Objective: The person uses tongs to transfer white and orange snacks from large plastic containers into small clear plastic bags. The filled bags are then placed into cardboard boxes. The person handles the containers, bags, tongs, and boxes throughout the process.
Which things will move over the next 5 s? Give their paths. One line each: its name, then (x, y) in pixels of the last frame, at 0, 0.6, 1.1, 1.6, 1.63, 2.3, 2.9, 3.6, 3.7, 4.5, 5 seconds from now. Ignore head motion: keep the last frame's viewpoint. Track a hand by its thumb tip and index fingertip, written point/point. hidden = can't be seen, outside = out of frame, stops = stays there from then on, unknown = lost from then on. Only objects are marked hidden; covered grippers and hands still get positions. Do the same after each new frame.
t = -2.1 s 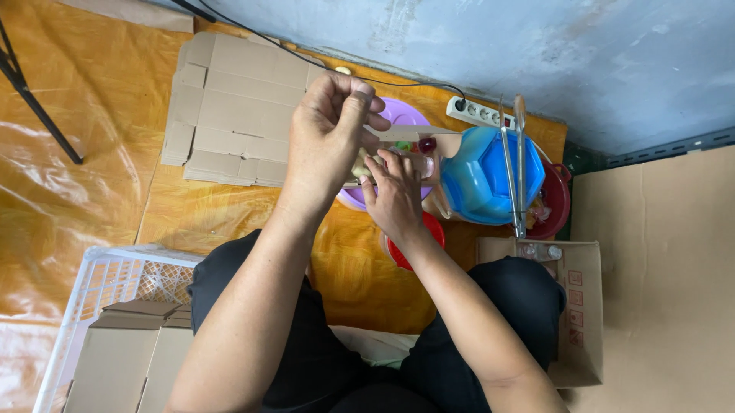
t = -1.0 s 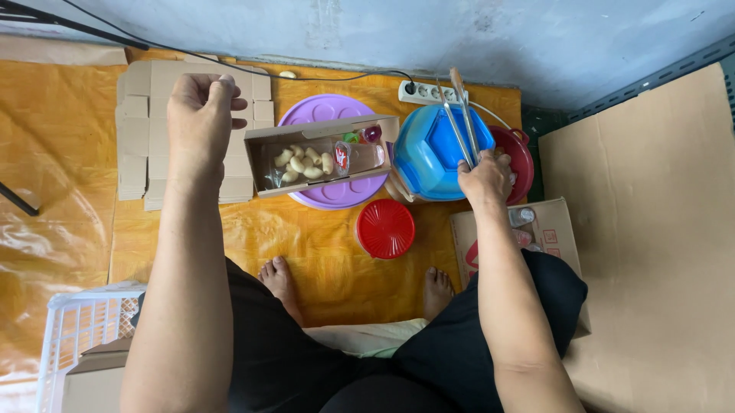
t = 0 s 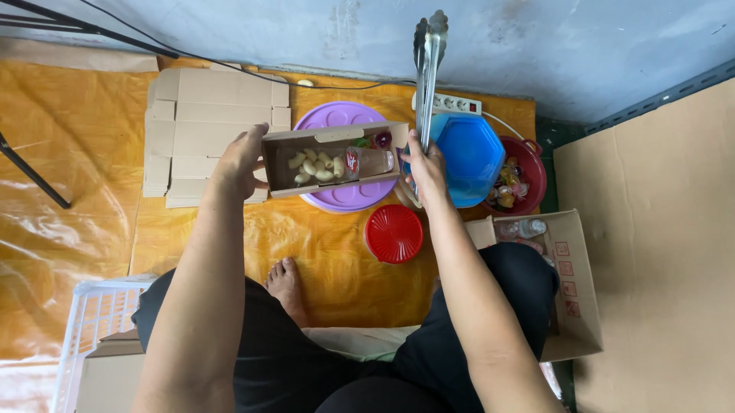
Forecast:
metal tongs: (427, 89) (426, 110) (429, 110) (515, 88) (523, 86) (597, 141) (595, 141) (710, 160) (713, 161) (713, 159) (731, 165)
long cardboard snack box: (334, 159) (334, 161) (338, 158) (395, 135) (402, 134) (479, 137) (473, 134) (467, 138) stops
round purple lid: (343, 156) (343, 156) (343, 156) (343, 156) (343, 156) (343, 156) (343, 156) (336, 155) (336, 155) (326, 141) (261, 146)
left hand: (270, 121)/(261, 135) (270, 142)/(267, 144) (276, 141)/(271, 142) (331, 106)/(326, 115) (340, 104)/(334, 113) (451, 82)/(426, 99) (421, 65)/(419, 90) (286, 145)/(276, 142) (283, 149)/(277, 143) (275, 144)/(267, 135) (247, 200)/(245, 197)
right hand: (412, 131)/(417, 141) (407, 150)/(406, 154) (404, 154)/(406, 153) (477, 145)/(476, 145) (485, 146)/(484, 146) (544, 176)/(544, 176) (543, 172)/(542, 168) (639, 170)/(634, 164) (638, 168)/(633, 163) (628, 169)/(623, 164) (656, 167)/(646, 160)

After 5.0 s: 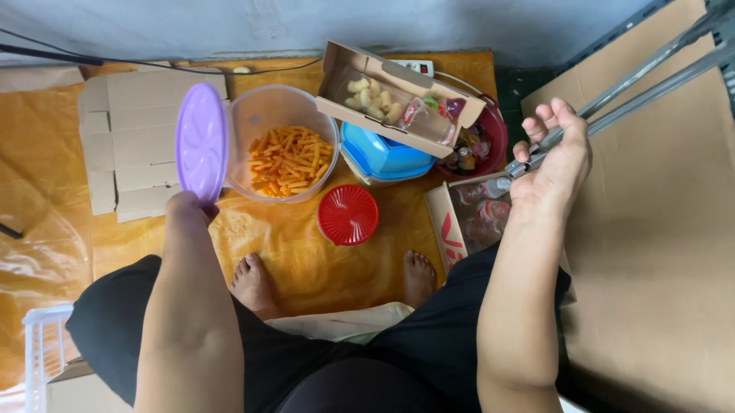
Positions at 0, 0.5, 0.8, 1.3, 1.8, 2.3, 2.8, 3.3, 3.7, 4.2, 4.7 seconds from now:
metal tongs: (626, 94) (723, 212) (652, 328) (574, 365) (563, 346) (612, 377) (680, 205) (297, 46) (284, 46) (240, 59) (268, 50)
round purple lid: (201, 143) (215, 192) (220, 216) (232, 231) stops
small clear zip bag: hidden hidden hidden hidden hidden (534, 349) (516, 211) (275, 123) (276, 136) stops
left hand: (189, 202)/(190, 199) (247, 245)/(246, 261) (259, 252)/(264, 247) (276, 257)/(284, 252) (308, 258)/(297, 265) (341, 267)/(318, 277) (371, 191)/(368, 155) (273, 138)/(266, 133) (274, 146)/(268, 140) (273, 137)/(270, 135) (254, 140)/(252, 140)
right hand: (562, 108)/(555, 102) (642, 212)/(653, 216) (586, 330)/(592, 338) (525, 366)/(529, 370) (525, 356)/(523, 361) (560, 371)/(557, 372) (557, 233)/(558, 235) (305, 117)/(319, 115) (268, 121)/(278, 128) (263, 139)/(263, 140) (282, 131)/(285, 134)

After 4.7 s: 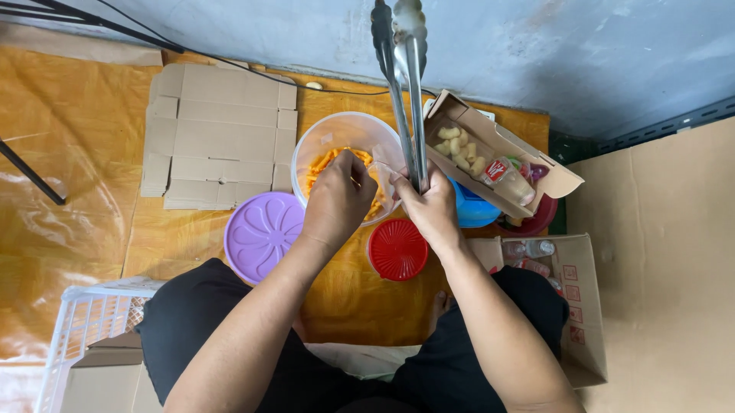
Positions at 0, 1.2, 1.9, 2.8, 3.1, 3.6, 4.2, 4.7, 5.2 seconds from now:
metal tongs: (408, 101) (373, 162) (401, 149) (406, 206) (401, 208) (388, 201) (394, 197) (416, 158) (381, 173)
small clear zip bag: (385, 180) (298, 126) (344, 108) (302, 135) (326, 142) (331, 149) (330, 151) (332, 156) (333, 157)
left hand: (364, 178)/(361, 178) (265, 110)/(265, 116) (351, 152)/(352, 145) (266, 119)/(272, 127) (298, 133)/(295, 133) (299, 140)/(299, 139) (308, 144)/(298, 140) (312, 149)/(302, 143) (311, 141)/(308, 144)
right hand: (397, 177)/(399, 180) (420, 213)/(423, 193) (433, 201)/(442, 188) (441, 238)/(454, 209) (413, 233)/(431, 209) (403, 222)/(414, 205) (418, 216)/(425, 203) (452, 201)/(458, 185) (416, 214)/(422, 194)

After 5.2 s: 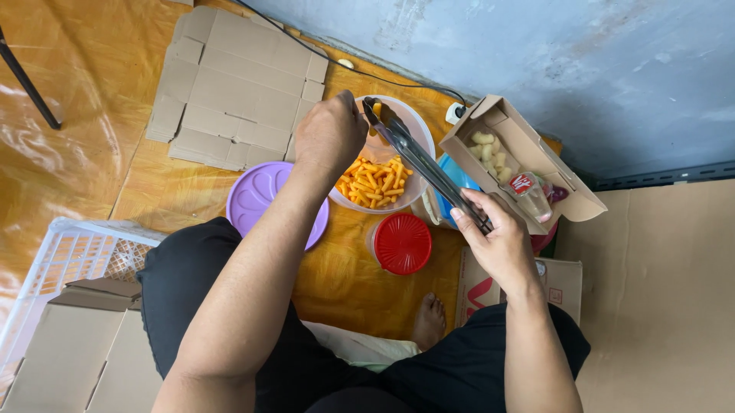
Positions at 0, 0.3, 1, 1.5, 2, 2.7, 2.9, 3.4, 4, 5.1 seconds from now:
metal tongs: (425, 163) (424, 165) (431, 162) (450, 182) (412, 200) (408, 194) (413, 191) (448, 165) (429, 177) (432, 195)
small clear zip bag: (374, 138) (371, 137) (372, 131) (353, 104) (370, 121) (372, 127) (371, 127) (365, 135) (372, 138) (361, 108)
left hand: (356, 117)/(352, 119) (354, 113)/(348, 117) (353, 113)/(350, 113) (319, 84)/(317, 86) (341, 99)/(337, 103) (344, 105)/(340, 109) (340, 104)/(337, 109) (346, 120)/(338, 116) (356, 123)/(349, 118) (329, 91)/(328, 94)
right hand: (453, 210)/(462, 191) (456, 214)/(467, 190) (462, 214)/(474, 188) (472, 221)/(485, 200) (426, 219)/(439, 210) (422, 208)/(427, 193) (433, 207)/(440, 199) (481, 210)/(485, 192) (463, 221)/(467, 197) (456, 224)/(469, 203)

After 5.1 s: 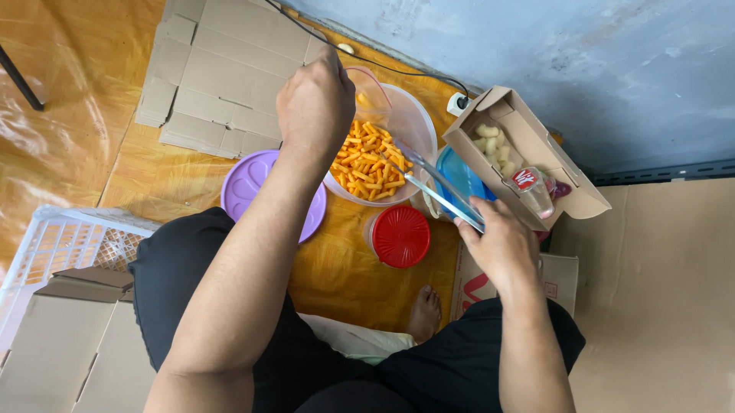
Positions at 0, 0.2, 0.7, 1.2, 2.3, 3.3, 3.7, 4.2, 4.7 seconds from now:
metal tongs: (436, 189) (412, 187) (398, 178) (421, 176) (437, 171) (401, 184) (404, 186) (404, 184) (428, 164)
small clear zip bag: (366, 98) (379, 113) (379, 116) (372, 114) (375, 121) (381, 116) (382, 116) (380, 116) (369, 118)
left hand: (333, 79)/(332, 81) (346, 92)/(348, 99) (349, 92)/(347, 97) (337, 94)/(339, 95) (342, 102)/(346, 101) (351, 90)/(347, 99) (359, 90)/(354, 95) (354, 89)/(348, 96) (340, 96)/(338, 97)
right hand: (461, 220)/(473, 199) (434, 215)/(447, 193) (413, 199)/(424, 182) (438, 195)/(445, 180) (465, 222)/(477, 196) (412, 201)/(424, 193) (414, 199)/(425, 192) (418, 200)/(429, 189) (450, 200)/(455, 185)

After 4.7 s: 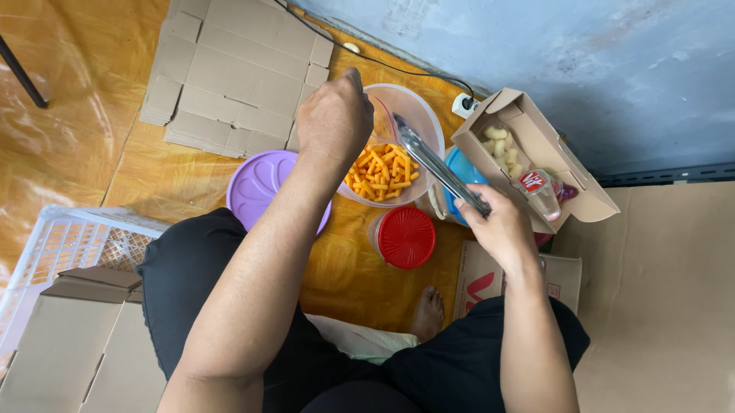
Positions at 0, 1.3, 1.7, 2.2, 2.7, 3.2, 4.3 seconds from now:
metal tongs: (439, 166) (448, 189) (440, 181) (434, 180) (439, 179) (470, 155) (448, 171)
small clear zip bag: (381, 120) (392, 111) (396, 115) (396, 115) (390, 116) (383, 125) (385, 121)
left hand: (352, 98)/(350, 99) (360, 85)/(359, 91) (366, 91)/(365, 96) (370, 93)/(369, 99) (359, 89)/(359, 97) (351, 102)/(353, 103) (363, 97)/(368, 101)
right hand: (461, 202)/(466, 188) (464, 219)/(477, 202) (450, 201)/(467, 189) (453, 194)/(461, 188) (455, 197)/(465, 192) (493, 208)/(505, 187) (482, 224)/(496, 193)

